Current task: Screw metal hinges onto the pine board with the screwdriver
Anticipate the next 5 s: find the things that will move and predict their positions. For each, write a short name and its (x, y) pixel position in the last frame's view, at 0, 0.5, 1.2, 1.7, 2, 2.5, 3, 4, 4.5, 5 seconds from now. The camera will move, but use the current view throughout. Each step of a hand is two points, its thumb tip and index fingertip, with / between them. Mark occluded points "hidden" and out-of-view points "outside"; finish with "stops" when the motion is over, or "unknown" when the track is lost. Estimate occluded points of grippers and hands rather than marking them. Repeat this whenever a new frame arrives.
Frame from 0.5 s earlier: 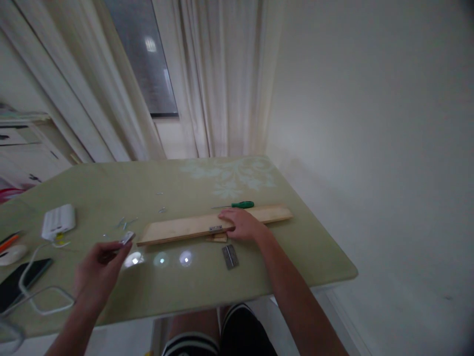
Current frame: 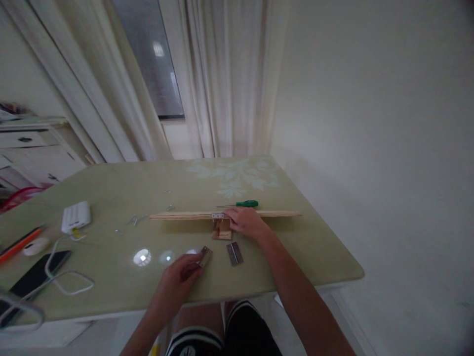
long pine board: (224, 215) (231, 209) (233, 203) (231, 205) (231, 206) (231, 207) (230, 208) (227, 210) stops
small wooden block: (222, 230) (222, 230) (228, 242) (229, 254) (227, 252) (230, 251) (228, 253) (232, 247) (231, 233) (229, 230)
silver metal hinge: (204, 257) (212, 249) hidden hidden hidden hidden hidden hidden hidden hidden
left hand: (201, 266)/(203, 258) (213, 254)/(212, 250) (220, 253)/(223, 236) (236, 269)/(240, 241) (226, 268)/(235, 238) (222, 261)/(230, 240) (220, 265)/(229, 245) (224, 258)/(229, 253) (223, 241)/(228, 237) (213, 237)/(216, 232)
right hand: (231, 222)/(222, 213) (234, 214)/(227, 203) (236, 210)/(229, 198) (236, 212)/(229, 200) (235, 212)/(228, 200) (235, 212)/(228, 201) (234, 213)/(227, 202) (231, 215)/(224, 205) stops

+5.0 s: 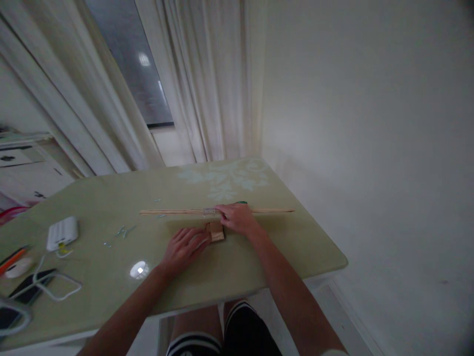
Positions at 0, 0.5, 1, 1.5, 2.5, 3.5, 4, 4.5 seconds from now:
long pine board: (215, 211) (213, 229) (210, 221) (218, 219) (216, 224) (214, 232) stops
small wooden block: (216, 231) (210, 241) (210, 241) (220, 234) (220, 236) hidden hidden hidden
left hand: (203, 240)/(207, 235) (189, 243)/(193, 238) (188, 250)/(199, 242) (208, 243)/(219, 237) (203, 244)/(213, 240) (195, 244)/(204, 234) (197, 246)/(204, 236) (205, 249)/(209, 225)
right hand: (223, 218)/(215, 209) (228, 236)/(217, 231) (234, 231)/(220, 222) (239, 227)/(226, 217) (234, 232)/(220, 223) (227, 242)/(220, 238) (226, 243)/(222, 236) (228, 227)/(227, 218)

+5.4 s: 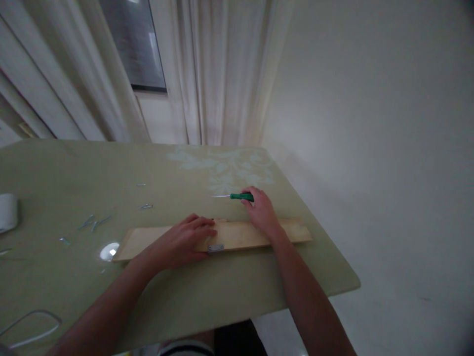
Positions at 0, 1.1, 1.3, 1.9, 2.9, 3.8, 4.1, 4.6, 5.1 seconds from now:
long pine board: (218, 237) (215, 227) stops
green-handled screwdriver: (236, 196) (254, 189) (253, 189) (254, 202) (232, 212) (201, 212) (206, 215) (205, 221) (209, 223)
left hand: (205, 253)/(216, 235) (208, 242)/(212, 228) stops
right hand: (243, 200)/(241, 194) (268, 180)/(270, 179) (267, 180)/(269, 180) (265, 185)/(269, 179) (240, 200)/(246, 184) (201, 208)/(187, 187) (207, 212)/(200, 199) (198, 217)/(192, 202) (196, 212)/(201, 211)

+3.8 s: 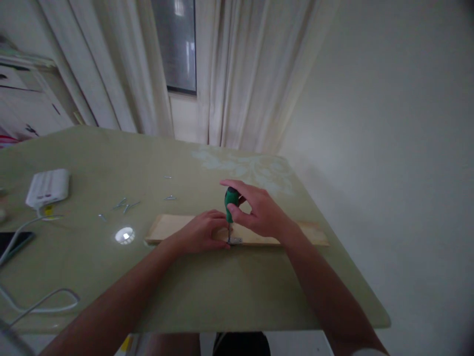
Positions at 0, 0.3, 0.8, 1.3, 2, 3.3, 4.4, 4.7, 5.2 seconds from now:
green-handled screwdriver: (230, 212) (234, 215) (235, 221) (237, 224) (240, 216) (238, 222) (248, 214) (240, 224) (238, 221)
right hand: (231, 208)/(221, 186) (236, 213)/(229, 199) (230, 216)/(223, 200) (228, 211)/(230, 211) (229, 205)/(239, 203) (233, 212)/(232, 203) (245, 195)/(255, 200) (237, 211)/(241, 207) (235, 210)/(242, 211)

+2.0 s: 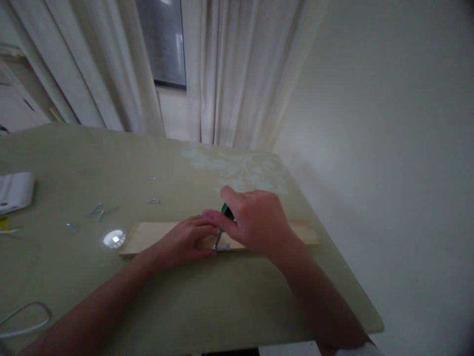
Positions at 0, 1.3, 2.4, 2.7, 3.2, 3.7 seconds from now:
green-handled screwdriver: (223, 222) (220, 230) (233, 219) (222, 232) (220, 229) (225, 228)
right hand: (210, 211)/(223, 207) (213, 220)/(214, 208) (229, 198)/(242, 203) (218, 218)/(224, 212) (215, 217)/(225, 216) (219, 212)/(230, 214)

